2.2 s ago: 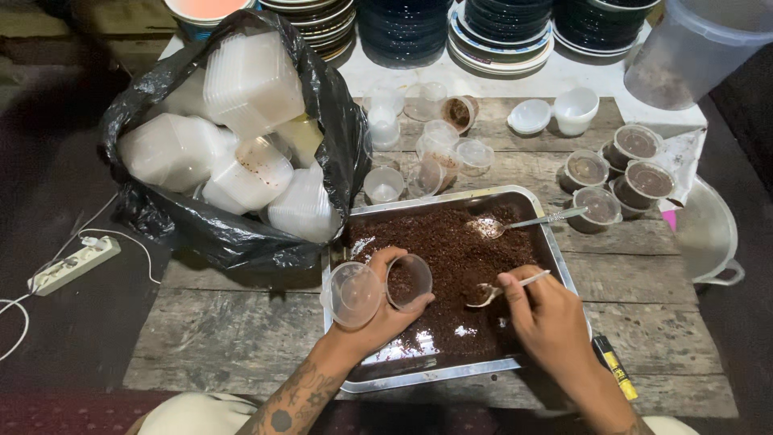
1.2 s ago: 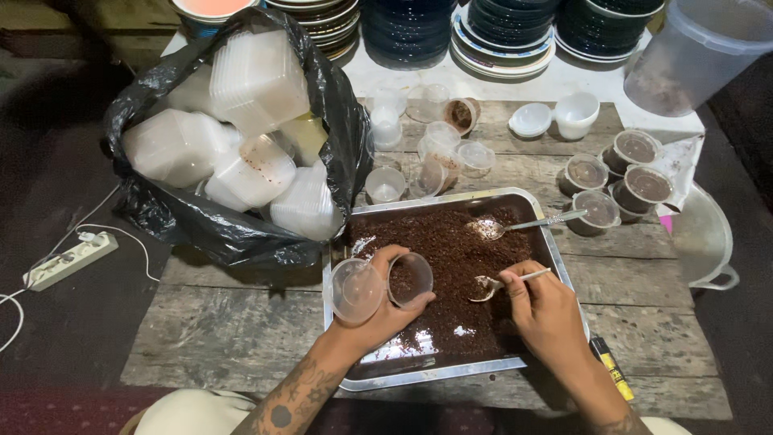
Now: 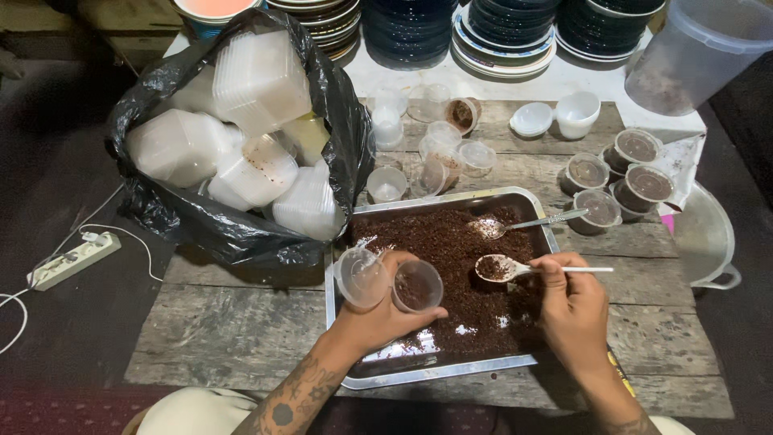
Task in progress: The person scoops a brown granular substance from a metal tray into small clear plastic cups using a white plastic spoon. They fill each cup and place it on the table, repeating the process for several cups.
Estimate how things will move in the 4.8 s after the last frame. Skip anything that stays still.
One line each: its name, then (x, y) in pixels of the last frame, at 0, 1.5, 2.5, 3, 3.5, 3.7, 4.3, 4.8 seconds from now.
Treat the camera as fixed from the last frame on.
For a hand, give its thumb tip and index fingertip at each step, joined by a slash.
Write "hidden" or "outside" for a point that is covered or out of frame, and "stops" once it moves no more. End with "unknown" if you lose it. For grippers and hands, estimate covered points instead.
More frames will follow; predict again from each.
small clear plastic cup with hinged lid: (415, 286) (419, 297) (420, 295) (421, 297) stops
white plastic spoon: (531, 269) (471, 309) (464, 303) (458, 307) stops
left hand: (443, 314)/(419, 265) (446, 331)/(432, 275) (433, 313)/(427, 267) (435, 310)/(427, 269) (442, 318)/(433, 278) (443, 318)/(425, 277) (440, 322)/(434, 270) (440, 328)/(434, 260)
right hand: (549, 260)/(531, 269) (492, 316)/(476, 307) (482, 310)/(465, 305) (472, 315)/(453, 310) stops

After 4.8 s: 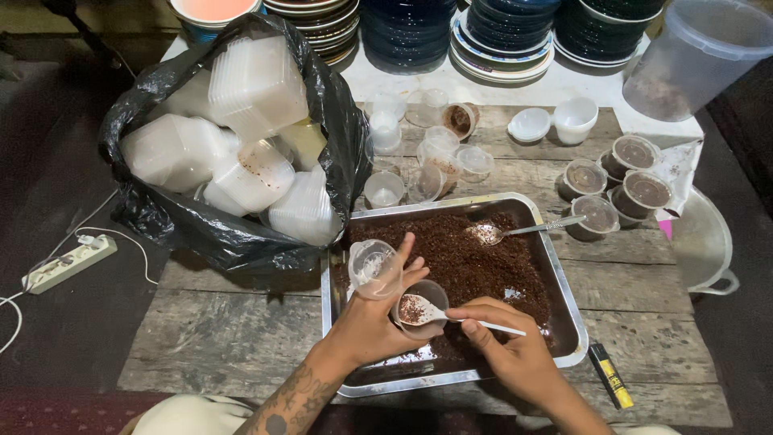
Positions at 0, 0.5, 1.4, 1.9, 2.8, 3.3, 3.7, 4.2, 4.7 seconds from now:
small clear plastic cup with hinged lid: (420, 308) (421, 312) (417, 305) (420, 310) (416, 301) (415, 304) (417, 301) (417, 299) (404, 280)
white plastic spoon: (452, 317) (457, 317) (454, 316) (454, 317) (446, 321) (448, 323) (453, 318) (452, 319) (523, 288)
left hand: (436, 336)/(431, 267) (443, 336)/(427, 269) (434, 326)/(427, 279) (436, 331)/(428, 277) (429, 318)/(424, 270) (441, 332)/(419, 277) (435, 320)/(426, 270) (427, 321)/(423, 271) (414, 299)/(406, 249)
right hand: (465, 324)/(448, 315) (473, 321)/(454, 314) (468, 325)/(451, 315) (466, 327)/(449, 317) (455, 336)/(442, 314) (459, 334)/(444, 318) (465, 329)/(449, 311) (460, 330)/(446, 313) (529, 291)/(525, 293)

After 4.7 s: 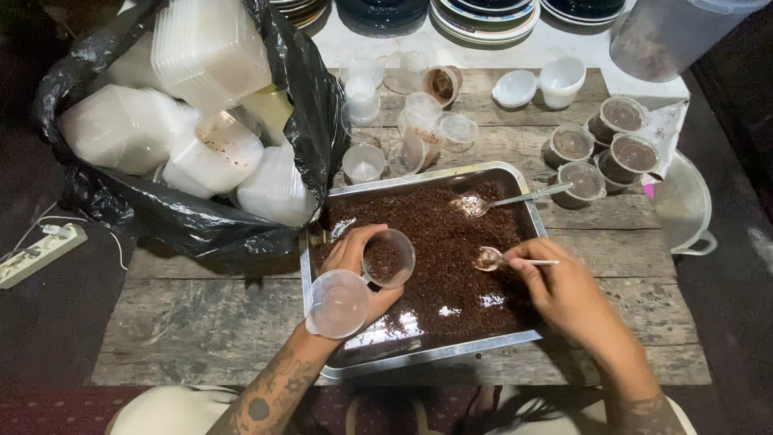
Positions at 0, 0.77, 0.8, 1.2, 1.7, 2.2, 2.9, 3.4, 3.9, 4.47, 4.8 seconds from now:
small clear plastic cup with hinged lid: (386, 259) (387, 260) (386, 260) (395, 263) (404, 268) (402, 271) (404, 279) (401, 281) (399, 286) (402, 284) (398, 291)
white plastic spoon: (510, 260) (490, 247) (491, 246) (495, 247) (446, 278) (445, 289) (443, 292) (434, 292) (431, 300) (433, 293) (435, 295)
left hand: (398, 277)/(387, 226) (399, 277)/(387, 227) (399, 278)/(386, 227) (406, 286)/(396, 227) (417, 298)/(403, 237) (403, 305)/(403, 239) (424, 306)/(410, 247) (419, 297)/(408, 248) (403, 310)/(411, 257) (418, 303)/(411, 247) (417, 304)/(407, 268)
right hand: (516, 263)/(511, 265) (497, 251)/(484, 246) (495, 250)/(483, 246) (506, 243)/(491, 245) (467, 296)/(451, 287) (464, 295)/(444, 285) (455, 300)/(438, 288) (445, 302)/(428, 291) (443, 309)/(427, 301) (449, 306)/(431, 295) (451, 305)/(433, 298)

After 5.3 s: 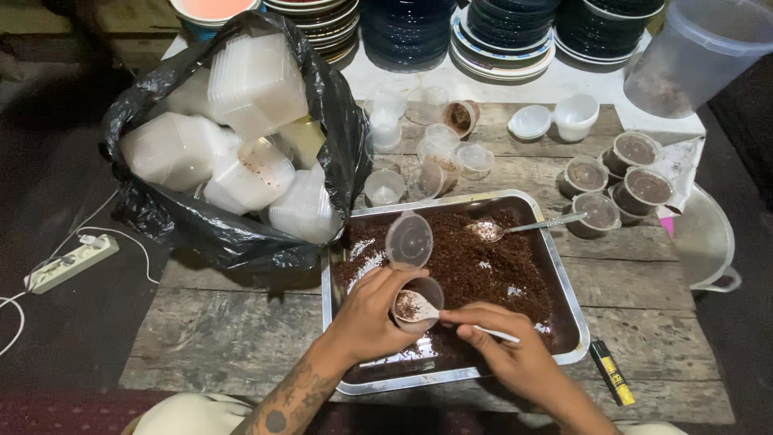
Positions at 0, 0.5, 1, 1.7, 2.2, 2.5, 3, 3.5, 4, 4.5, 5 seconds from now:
small clear plastic cup with hinged lid: (417, 303) (417, 309) (412, 292) (410, 287) (415, 286) (414, 289) (421, 297) (418, 309) stops
white plastic spoon: (447, 318) (449, 320) (504, 281) (513, 272) (524, 278) (459, 312) (461, 309) (453, 320) (446, 315) (461, 305) (459, 317)
left hand: (431, 322)/(428, 274) (429, 325)/(429, 281) (430, 311)/(422, 267) (425, 304)/(415, 259) (435, 314)/(417, 256) (438, 319)/(418, 260) (438, 324)/(425, 270) (439, 326)/(427, 299) (431, 321)/(422, 278) (437, 318)/(426, 270) (426, 327)/(426, 261)
right hand: (459, 331)/(441, 317) (461, 331)/(443, 320) (523, 288)/(503, 278) (521, 276)/(513, 276) (549, 283)/(535, 277) (479, 327)/(464, 321) (477, 318)/(461, 313) (468, 329)/(451, 321) (463, 327)/(446, 315) (478, 321)/(466, 305) (472, 339)/(462, 316)

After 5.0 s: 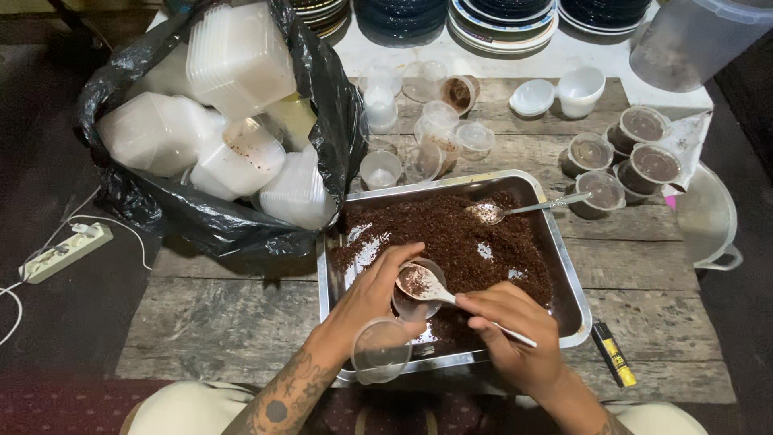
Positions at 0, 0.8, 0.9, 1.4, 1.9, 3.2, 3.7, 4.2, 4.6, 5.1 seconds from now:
small clear plastic cup with hinged lid: (418, 290) (414, 289) (414, 287) (389, 261) (378, 253) (414, 279) (413, 279) (415, 296) stops
white plastic spoon: (459, 302) (456, 301) (445, 301) (570, 267) (534, 262) (535, 254) (474, 291) (459, 306) (448, 310) (448, 305)
left hand: (425, 313)/(425, 245) (423, 316)/(417, 250) (421, 304)/(421, 251) (412, 271)/(385, 225) (410, 266)/(371, 221) (433, 319)/(414, 249) (434, 307)/(420, 250) (433, 321)/(421, 264) (433, 312)/(424, 271) (433, 309)/(427, 262)
right hand: (472, 325)/(462, 301) (476, 321)/(460, 302) (458, 320)/(445, 300) (575, 243)/(573, 262) (542, 251)/(530, 260) (557, 248)/(532, 252) (495, 314)/(477, 300) (484, 317)/(456, 310) (461, 321)/(441, 312) (463, 316)/(441, 308)

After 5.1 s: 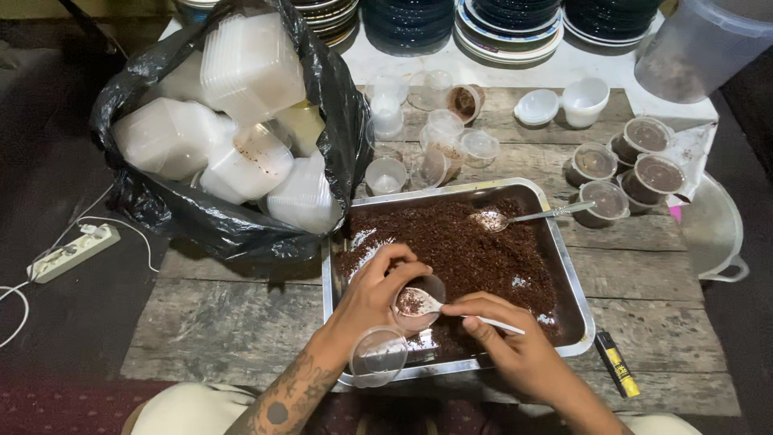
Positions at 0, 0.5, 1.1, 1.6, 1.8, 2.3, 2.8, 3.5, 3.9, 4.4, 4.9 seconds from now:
small clear plastic cup with hinged lid: (418, 302) (419, 294) (415, 296) (415, 299) (413, 296) (415, 292) (415, 295) (404, 274) (405, 272) (390, 261) (389, 260)
white plastic spoon: (449, 311) (453, 306) (444, 312) (456, 309) (455, 305) (451, 312) (443, 314) (555, 266) (506, 277) (489, 288) (553, 258)
left hand: (434, 314)/(428, 267) (435, 311)/(428, 264) (431, 306)/(422, 270) (429, 311)/(423, 267) (428, 310)/(417, 267) (424, 317)/(423, 263) (429, 309)/(420, 270) (420, 291)/(401, 251) (421, 287)/(404, 242) (416, 273)/(385, 231) (411, 272)/(387, 232)
right hand: (465, 322)/(442, 313) (465, 317)/(444, 306) (458, 326)/(438, 313) (474, 322)/(452, 312) (473, 318)/(450, 306) (466, 327)/(446, 312) (457, 332)/(438, 313) (569, 255)/(547, 263) (496, 283)/(489, 281) (491, 301)/(479, 297) (550, 265)/(550, 260)

